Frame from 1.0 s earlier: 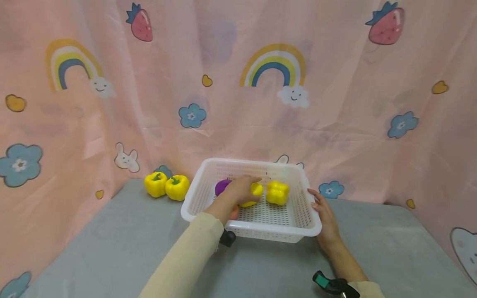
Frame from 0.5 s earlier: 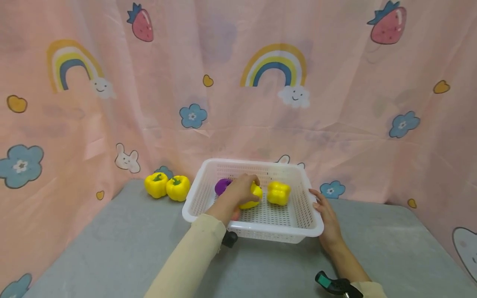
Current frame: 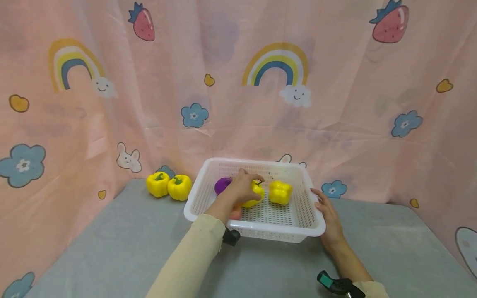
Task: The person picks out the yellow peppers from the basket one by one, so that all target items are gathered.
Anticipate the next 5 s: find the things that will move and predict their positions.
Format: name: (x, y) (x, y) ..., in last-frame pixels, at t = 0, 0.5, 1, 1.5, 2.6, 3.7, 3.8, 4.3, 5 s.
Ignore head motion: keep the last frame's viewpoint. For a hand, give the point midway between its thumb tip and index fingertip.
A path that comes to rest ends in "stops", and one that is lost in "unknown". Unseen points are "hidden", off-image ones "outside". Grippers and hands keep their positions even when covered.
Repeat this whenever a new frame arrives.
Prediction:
yellow bell pepper: (253, 195) (255, 186) (252, 186) (239, 183) (200, 180) (168, 190) (167, 189) (171, 198) (174, 203)
left hand: (269, 188) (267, 181) (263, 179) (250, 175) (206, 175) (176, 183) (176, 184) (179, 192) (184, 198)

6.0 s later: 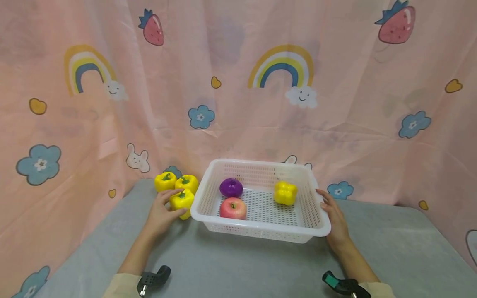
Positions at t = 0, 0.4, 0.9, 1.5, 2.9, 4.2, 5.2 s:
left hand: (192, 198) (191, 198) (191, 191) (191, 172) (260, 168) (301, 181) (297, 192)

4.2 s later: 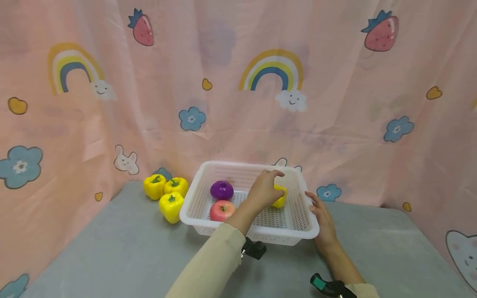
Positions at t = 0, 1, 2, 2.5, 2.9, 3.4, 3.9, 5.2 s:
yellow bell pepper: (278, 196) (275, 201) (274, 206) (273, 210) (273, 208) (275, 203) (272, 197) (236, 185)
left hand: (290, 183) (286, 194) (287, 200) (288, 199) (289, 200) (290, 193) (286, 187) (248, 179)

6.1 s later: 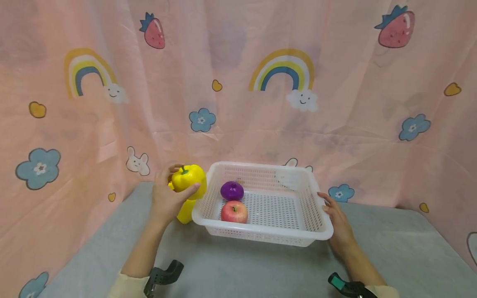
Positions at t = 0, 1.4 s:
yellow bell pepper: (189, 181) (147, 196)
left hand: (198, 175) (156, 190)

